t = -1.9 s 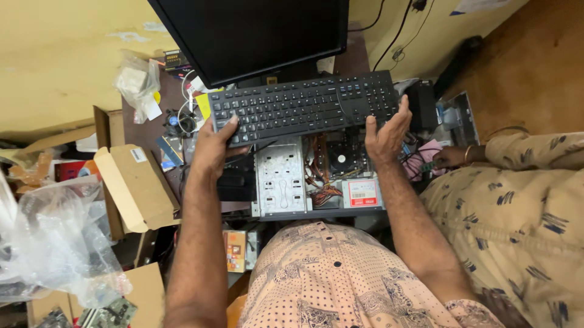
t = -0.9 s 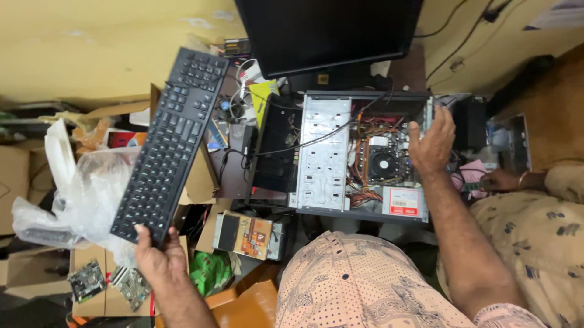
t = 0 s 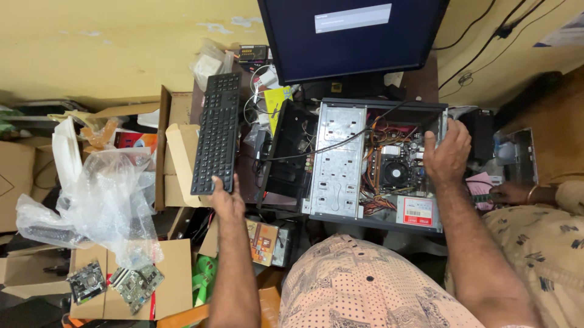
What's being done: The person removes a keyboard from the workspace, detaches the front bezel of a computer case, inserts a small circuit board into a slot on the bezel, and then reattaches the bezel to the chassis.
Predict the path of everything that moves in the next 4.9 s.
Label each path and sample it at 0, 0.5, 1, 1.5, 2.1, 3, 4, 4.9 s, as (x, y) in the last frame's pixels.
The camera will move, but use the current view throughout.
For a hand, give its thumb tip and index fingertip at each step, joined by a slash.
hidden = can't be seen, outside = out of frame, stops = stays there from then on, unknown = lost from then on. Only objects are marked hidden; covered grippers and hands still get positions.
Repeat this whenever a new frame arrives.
black keyboard: (216, 135) (226, 134) (227, 134) (229, 131) (235, 150) stops
open computer case: (376, 164) (376, 164) (376, 164) (376, 164) (376, 164) (376, 164) (354, 185) (360, 183)
black front bezel: (291, 153) (291, 153) (291, 153) (291, 153) (291, 153) (291, 153) (306, 163) (308, 161)
black keyboard cable: (342, 143) (342, 143) (342, 143) (342, 143) (342, 143) (307, 112) (278, 111) (285, 127)
left hand: (214, 177)/(208, 175) (225, 176)/(222, 172) (231, 179)/(237, 178) (231, 185)/(238, 190) (290, 256)/(270, 246) (278, 190)/(267, 185) (315, 196)/(298, 184) (319, 198)/(305, 179)
right hand: (428, 134)/(449, 119) (428, 133)/(451, 118) (429, 135)/(457, 118) (435, 134)/(463, 116) (400, 134)/(415, 121) (356, 76)/(363, 62) (366, 83)/(385, 83) (398, 90)/(415, 81)

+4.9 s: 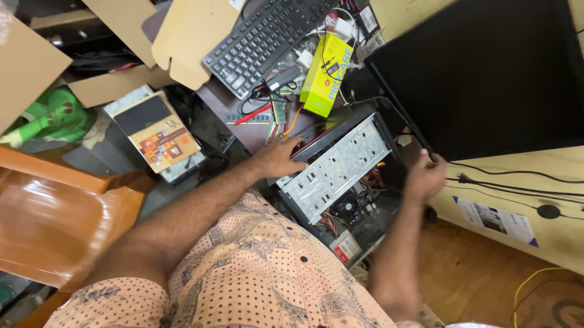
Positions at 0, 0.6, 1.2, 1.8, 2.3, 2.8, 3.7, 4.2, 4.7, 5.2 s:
open computer case: (345, 187) (352, 180) (353, 197) (357, 195) (358, 194) (360, 195) (359, 188) (360, 186) stops
black front bezel: (327, 132) (317, 145) (316, 135) (301, 142) (304, 141) (302, 141) (297, 133) stops
black keyboard cable: (388, 102) (361, 86) stops
left hand: (305, 167)/(302, 140) (308, 171)/(301, 139) (302, 158)/(300, 132) (269, 178)/(278, 149) (274, 176)/(281, 147) (272, 175)/(276, 146) (263, 175)/(268, 144) stops
right hand: (423, 151)/(433, 157) (350, 187)/(343, 179) (352, 201)/(346, 194) (359, 201)/(353, 194) (357, 202)/(351, 194) (361, 202)/(353, 196) (370, 205)/(361, 202) (367, 198)/(357, 192) stops

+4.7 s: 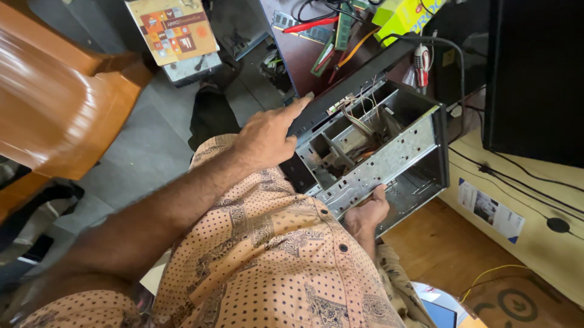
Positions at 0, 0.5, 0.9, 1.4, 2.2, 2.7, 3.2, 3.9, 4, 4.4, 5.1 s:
open computer case: (374, 159) (375, 158) (374, 161) (375, 163) (377, 158) (379, 161) (375, 165) (376, 169) (377, 170) (373, 166) (373, 173)
black front bezel: (345, 93) (348, 92) (352, 97) (353, 98) (355, 95) (366, 116) (355, 128) (348, 128) (349, 128) (341, 128) (332, 131)
left hand: (289, 139)/(307, 94) (293, 139)/(307, 97) (301, 146)/(312, 104) (301, 149)/(312, 105) (302, 149)/(312, 104) (318, 166)/(332, 123) (319, 158)/(324, 124) (331, 139)/(332, 108) (332, 141)/(334, 109) (368, 110)/(361, 83) (359, 98)/(350, 90)
right hand: (382, 183)/(374, 173) (382, 186)/(373, 174) (382, 184)/(372, 174) (383, 188)/(373, 177) (386, 185)/(377, 174) (378, 179)/(369, 166) (371, 176)/(369, 162) (363, 177)/(361, 171) (365, 180)/(363, 172) (359, 182)/(356, 177) (361, 179)/(353, 177)

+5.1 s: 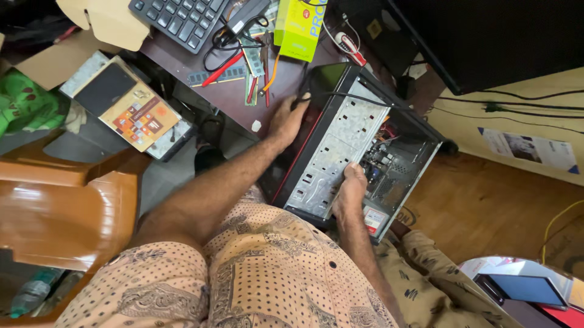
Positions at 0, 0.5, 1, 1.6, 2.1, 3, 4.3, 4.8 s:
black front bezel: (303, 135) (308, 140) (313, 136) (322, 143) (316, 141) (308, 130) (287, 151) (301, 143)
left hand: (307, 97)/(303, 94) (295, 113)/(290, 131) (273, 145)/(278, 154) (284, 158)/(285, 163) (284, 157)/(286, 160) (277, 144)/(279, 154) (273, 116)/(286, 125) (290, 121)/(287, 138)
right hand: (351, 163)/(342, 164) (352, 168)/(346, 164) (366, 163)/(358, 163) (374, 169)/(367, 161) (372, 164)/(365, 158) (355, 160)/(347, 154) (332, 170)/(327, 166) (348, 168)/(341, 168)

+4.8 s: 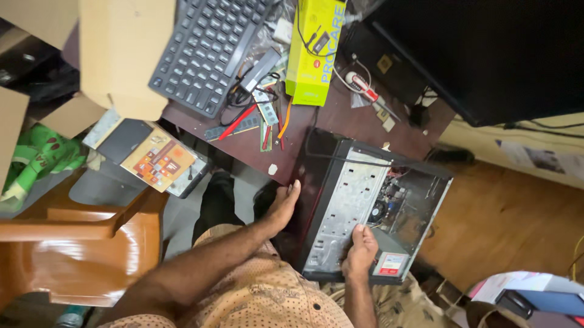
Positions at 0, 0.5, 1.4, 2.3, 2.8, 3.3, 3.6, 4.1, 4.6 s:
open computer case: (372, 211) (376, 222) (374, 222) (378, 221) (380, 223) (398, 235) stops
black front bezel: (308, 200) (321, 192) (300, 191) (295, 183) (295, 183) (287, 181) (291, 181) (291, 190) (297, 192)
small wired circuit board: hidden hidden (321, 193) (321, 193) (321, 193) (321, 193) (321, 193) (321, 209) (332, 214)
left hand: (295, 181)/(295, 193) (324, 217)/(305, 186) (302, 208)/(292, 185) (288, 197)/(282, 182) (271, 195)/(269, 178) (258, 192)/(265, 180) (259, 192)/(265, 180) (263, 194)/(269, 181) (266, 199)/(272, 185)
right hand: (359, 225)/(352, 225) (360, 216)/(351, 209) (352, 216)/(343, 209) (363, 222)/(354, 223) (363, 225)/(353, 223) (364, 228)/(386, 222) (325, 196)/(329, 185) (330, 213)/(330, 205) (333, 217)/(335, 213)

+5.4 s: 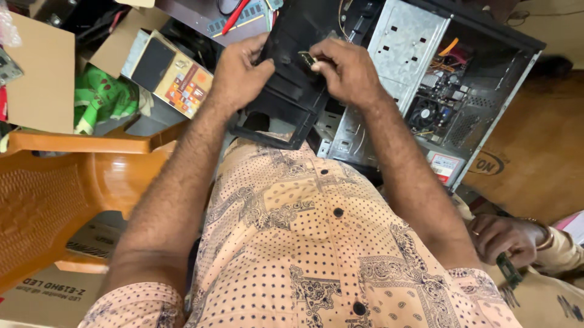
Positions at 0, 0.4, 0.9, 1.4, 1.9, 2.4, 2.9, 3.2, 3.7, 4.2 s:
black front bezel: (294, 66) (279, 82) (281, 85) (282, 80) (282, 75) (286, 74) (281, 79) (282, 83) stops
small wired circuit board: (308, 60) (303, 65) (308, 68) (296, 66) (296, 67) (292, 69) (294, 65) (292, 64) (290, 68) (288, 67)
left hand: (272, 64)/(285, 39) (266, 56)/(277, 44) (258, 65)/(273, 46) (264, 62)/(278, 42) (261, 66)/(270, 37) (260, 67)/(270, 42) (265, 61)/(277, 37) (265, 61)/(279, 38) (265, 64)/(278, 46) (267, 65)/(276, 52)
right hand: (317, 65)/(316, 53) (310, 70)/(305, 56) (311, 69)/(304, 58) (303, 70)/(295, 58) (304, 76)/(297, 62) (299, 77)/(293, 65) (301, 71)/(293, 57) (300, 69)/(292, 56) (296, 73)/(291, 62) (294, 75)/(296, 68)

